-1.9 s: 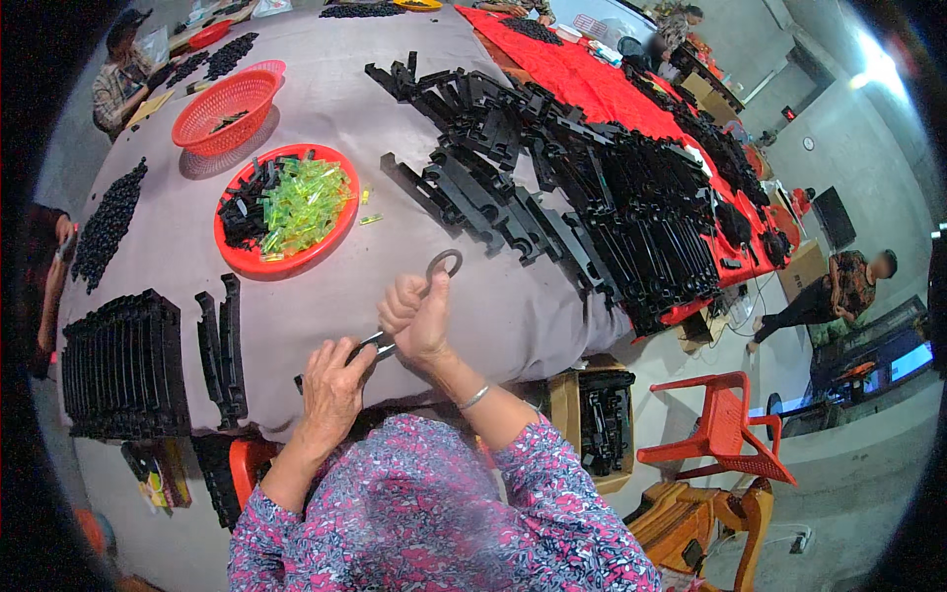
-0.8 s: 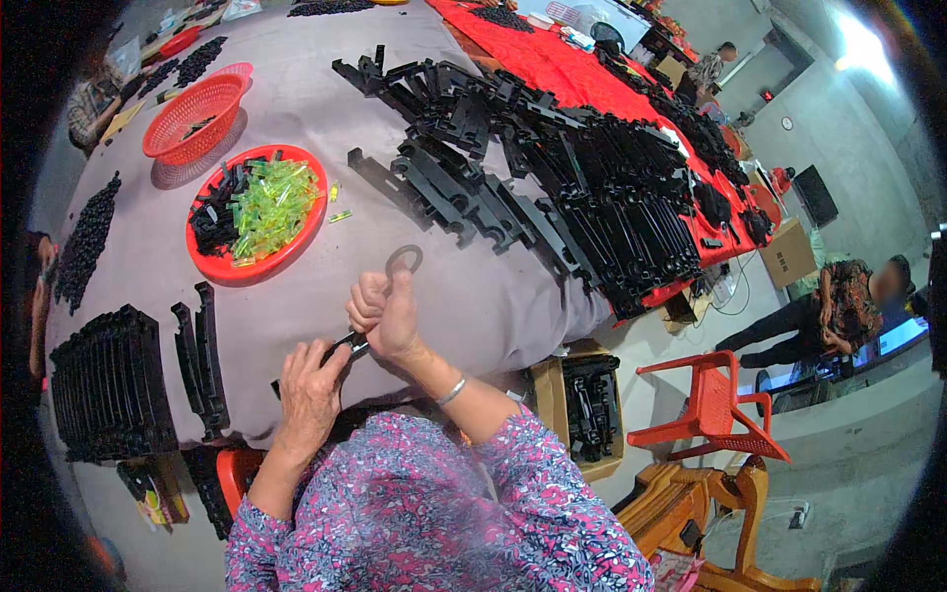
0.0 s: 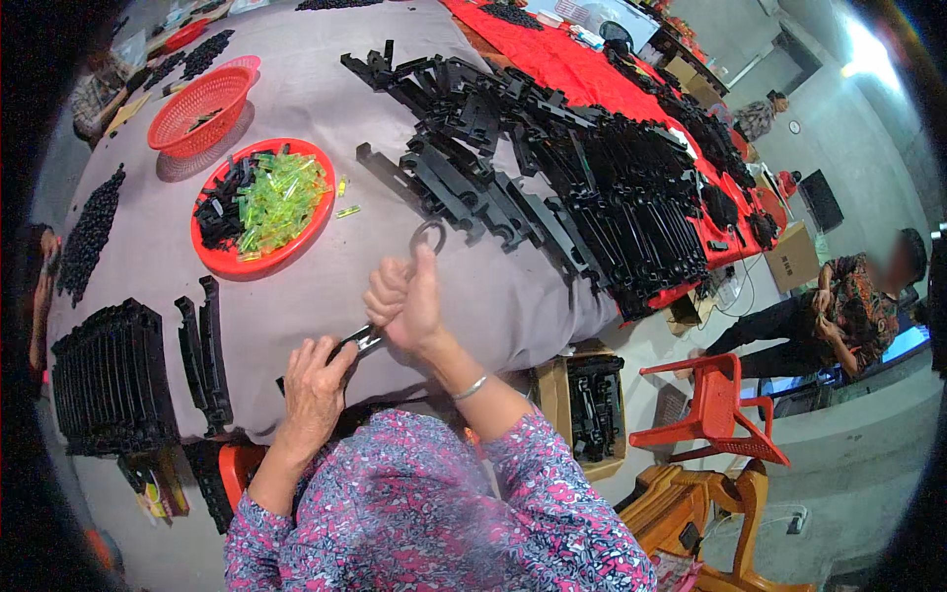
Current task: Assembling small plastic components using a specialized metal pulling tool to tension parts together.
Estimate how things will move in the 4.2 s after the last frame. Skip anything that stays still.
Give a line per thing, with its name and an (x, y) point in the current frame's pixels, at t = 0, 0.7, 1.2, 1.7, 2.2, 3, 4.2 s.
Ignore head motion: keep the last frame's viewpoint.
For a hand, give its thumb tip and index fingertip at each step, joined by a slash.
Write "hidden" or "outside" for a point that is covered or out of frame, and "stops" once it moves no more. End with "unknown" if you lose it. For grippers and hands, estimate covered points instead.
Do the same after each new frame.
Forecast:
metal pulling tool with loop handle: (402, 284) (402, 334) (402, 339) (350, 302) (314, 335) (334, 286) (324, 281)
left hand: (339, 369)/(350, 349) (336, 368)/(343, 354) (297, 378)/(301, 361) (356, 411)/(345, 373) (361, 419)/(356, 385) (358, 413)/(354, 370) (356, 412)/(355, 376)
right hand: (426, 235)/(407, 289) (373, 325)/(391, 338) (391, 302)/(393, 350) (377, 244)/(367, 306) (305, 310)/(323, 338) (332, 237)/(337, 287) (313, 228)/(330, 276)

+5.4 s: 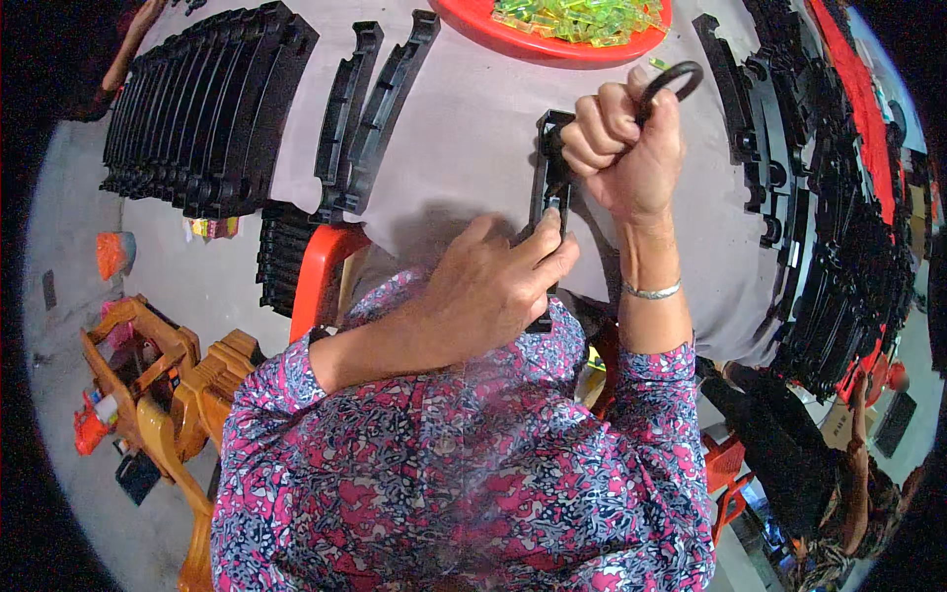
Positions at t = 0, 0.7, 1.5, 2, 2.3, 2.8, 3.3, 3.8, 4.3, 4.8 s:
metal pulling tool with loop handle: (629, 127) (618, 121) (634, 130) (637, 159) stops
long black plastic channel part: (550, 216) (545, 217) (546, 213) (553, 220) (548, 218) (549, 216) (544, 209) (502, 183) (429, 122) (415, 112)
left hand: (528, 290)/(567, 249) (525, 287)/(564, 244) (532, 280)/(571, 238) (524, 262)/(540, 230) (510, 251)/(528, 219) (512, 259)/(532, 218) (505, 255)/(518, 206) (385, 397)/(394, 366) (334, 470)/(344, 448) (292, 523)/(298, 520)
right hand: (646, 69)/(633, 135) (631, 61)/(622, 130) (697, 65)/(668, 124) (649, 97)/(647, 111) (603, 180)/(617, 148) (554, 229)/(569, 197) (542, 227)/(563, 196) (508, 191)/(524, 157) (435, 124)/(460, 103) (414, 119)/(434, 92)

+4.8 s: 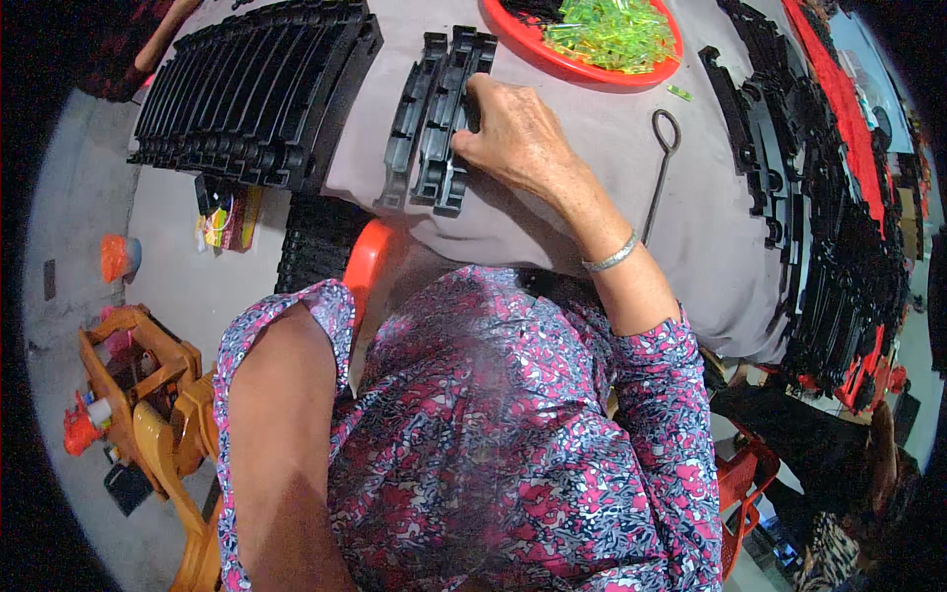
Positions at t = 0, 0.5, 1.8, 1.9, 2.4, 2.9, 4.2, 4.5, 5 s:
long black plastic channel part: (466, 121) (460, 125) (456, 117) (458, 115) (445, 127) (445, 127) (445, 127) (438, 119) (443, 113)
long black plastic channel part: (442, 112) (432, 121) (431, 102) (431, 101) (421, 125) (421, 125) (421, 125) (412, 116) (420, 109)
long black plastic channel part: (410, 117) (410, 117) (407, 101) (408, 102) (398, 125) (398, 125) (398, 125) (387, 113) (396, 106)
left hand: (371, 501)/(403, 481) (303, 560)/(322, 574) outside outside outside (477, 382)/(469, 354) (435, 246)/(439, 206) (423, 121)/(405, 69) (426, 107)/(415, 75)
right hand: (464, 128)/(481, 105) (464, 136)/(477, 99) (389, 204)/(392, 166) (388, 207)/(392, 164) (445, 235)/(467, 142) (455, 216)/(481, 126) (472, 210)/(516, 145) (469, 210)/(496, 168) (461, 208)/(489, 172)

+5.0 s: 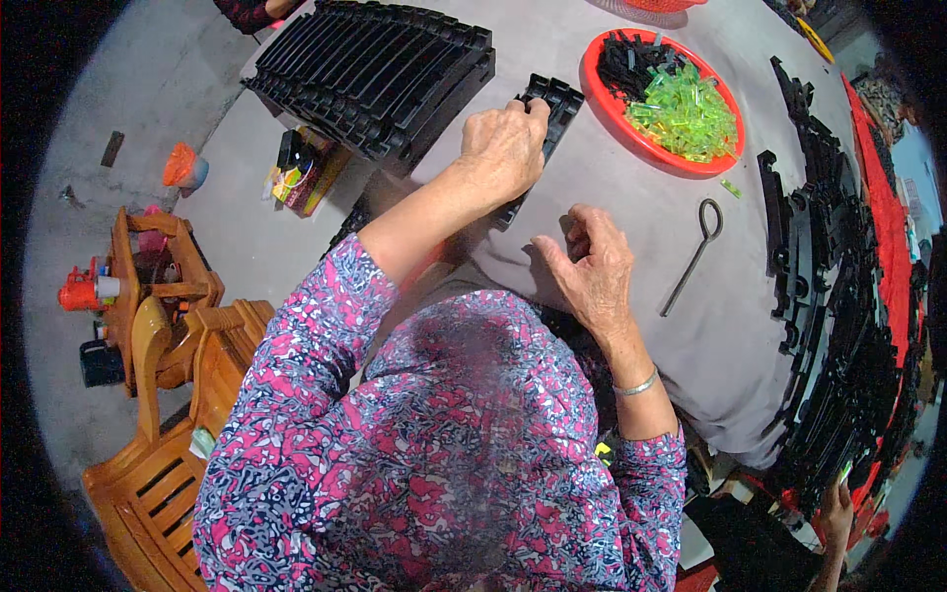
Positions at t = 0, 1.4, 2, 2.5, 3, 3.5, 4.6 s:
long black plastic channel part: (542, 154) (321, 280) (328, 296) (327, 293) (324, 293) stops
long black plastic channel part: (522, 144) (316, 285) (325, 303) (323, 299) (322, 299) stops
long black plastic channel part: (503, 133) (313, 290) (322, 308) (321, 304) stops
left hand: (529, 144)/(529, 111) (323, 278)/(300, 274) (339, 290)/(315, 290) (337, 281)/(317, 282) (319, 282)/(311, 278) (303, 249)/(299, 241) (291, 265)/(281, 273)
right hand: (536, 244)/(569, 221) (600, 231)/(611, 207) (609, 230)/(620, 205) stops

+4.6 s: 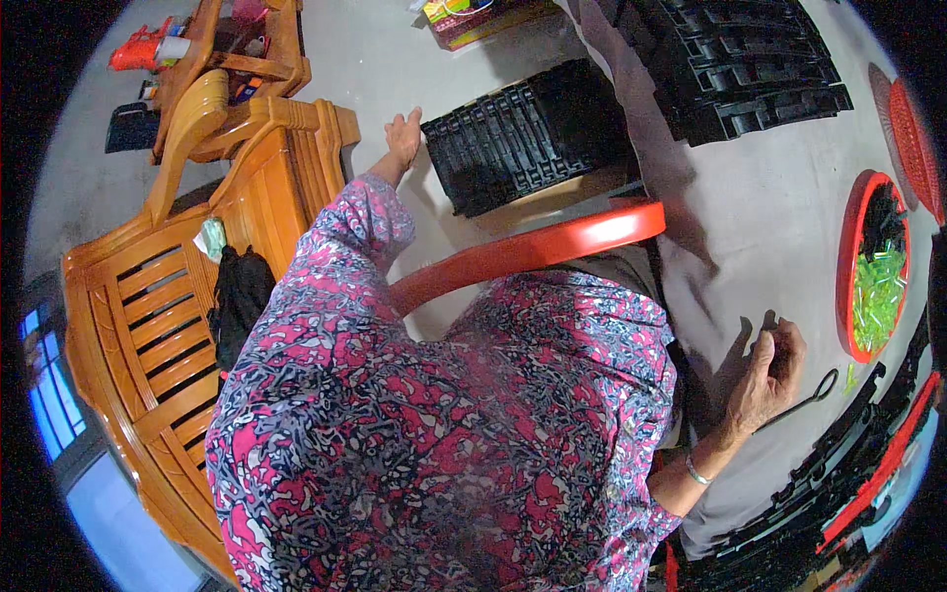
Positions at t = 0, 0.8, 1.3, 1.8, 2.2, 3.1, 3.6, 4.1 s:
left hand: (430, 112)/(411, 112) (432, 107)/(438, 114) (439, 110)/(446, 121) (413, 96)/(417, 92) outside (770, 417)/(801, 444) (795, 384)/(818, 392) (769, 363)/(795, 358)
right hand: (767, 333)/(779, 323) (765, 334)/(777, 328) (765, 336)/(779, 324) (740, 328)/(759, 324) (748, 332)/(759, 321) (725, 302)/(737, 291) (779, 348)/(789, 343) (825, 430)/(835, 444)

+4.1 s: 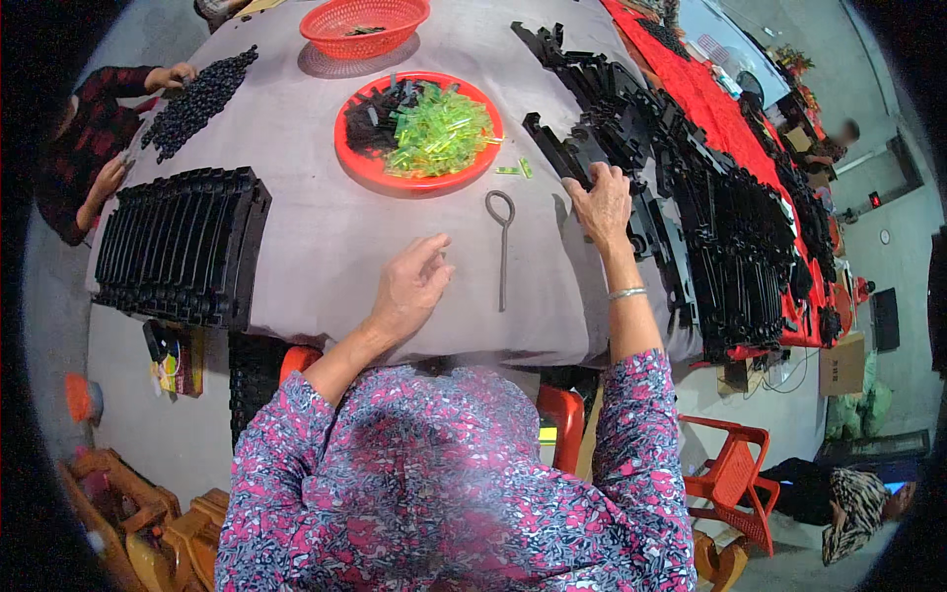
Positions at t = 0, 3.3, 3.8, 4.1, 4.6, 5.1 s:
metal pulling tool with loop handle: (503, 247) (506, 224) (554, 245) (555, 244) (557, 248) (578, 235)
long black plastic channel part: (556, 154) (412, 269) (412, 269) (417, 269) (443, 281) (464, 283)
right hand: (569, 183)/(590, 168) (492, 224)/(493, 215) (544, 247)/(551, 235) (541, 247)/(551, 236) (546, 249)/(553, 242) (575, 239)/(574, 236)

